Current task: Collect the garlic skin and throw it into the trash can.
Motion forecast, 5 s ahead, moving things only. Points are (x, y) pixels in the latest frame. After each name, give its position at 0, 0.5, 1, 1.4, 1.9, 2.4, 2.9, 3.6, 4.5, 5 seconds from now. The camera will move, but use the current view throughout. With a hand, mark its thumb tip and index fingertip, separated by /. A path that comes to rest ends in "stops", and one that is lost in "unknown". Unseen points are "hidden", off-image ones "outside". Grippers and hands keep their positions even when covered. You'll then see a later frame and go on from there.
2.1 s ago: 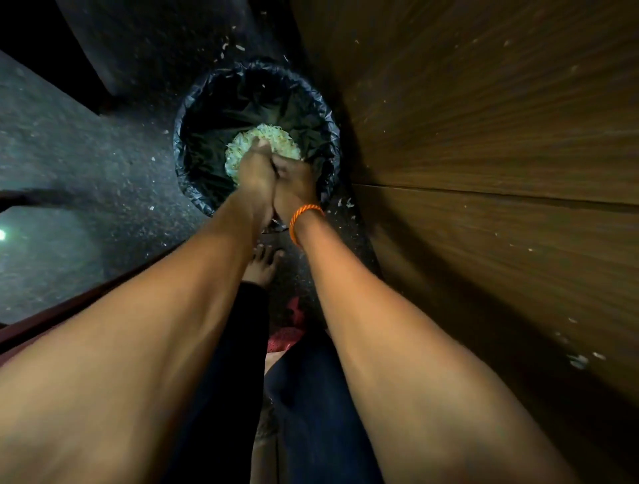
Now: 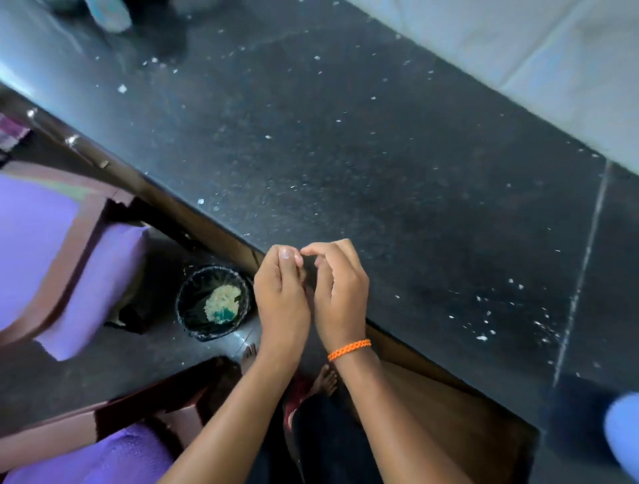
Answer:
left hand: (285, 248)/(302, 271) (432, 297)/(443, 288) (517, 296)/(524, 286) (473, 270)/(481, 275) (484, 281)/(491, 288) (481, 295)/(489, 303) (483, 296)/(491, 304) (484, 293)/(491, 301) (466, 308)/(491, 304) (452, 310)/(476, 310)

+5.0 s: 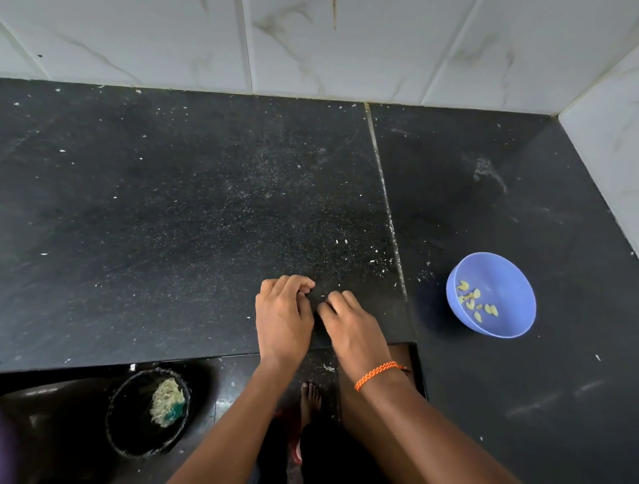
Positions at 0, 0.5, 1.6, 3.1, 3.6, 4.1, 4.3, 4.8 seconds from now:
pinch of garlic skin scraps: (323, 303) (300, 289) (140, 412) (151, 404) (148, 403) hidden hidden hidden
left hand: (293, 299)/(308, 287) (284, 292)/(295, 282) (145, 427)/(144, 411) (143, 407)/(150, 400) (137, 407)/(146, 408) (133, 422)/(138, 411) (135, 408)/(133, 400) (59, 411)/(70, 425)
right hand: (336, 333)/(325, 323) (312, 294)/(302, 289) (148, 404)/(136, 410) (154, 405)/(154, 407) (149, 402)/(151, 402) (145, 392)/(141, 398) (145, 401)/(131, 399) (64, 403)/(78, 418)

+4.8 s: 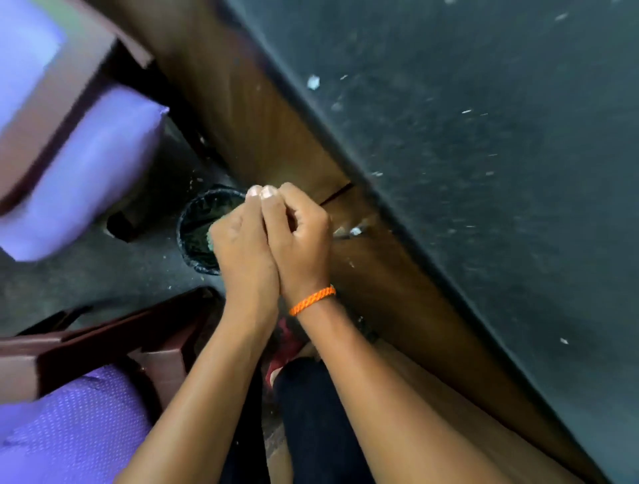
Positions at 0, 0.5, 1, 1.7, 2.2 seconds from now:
left hand: (263, 195)/(274, 230) (617, 189)/(600, 278) outside outside outside
right hand: (275, 194)/(280, 229) outside/(604, 281) outside outside outside

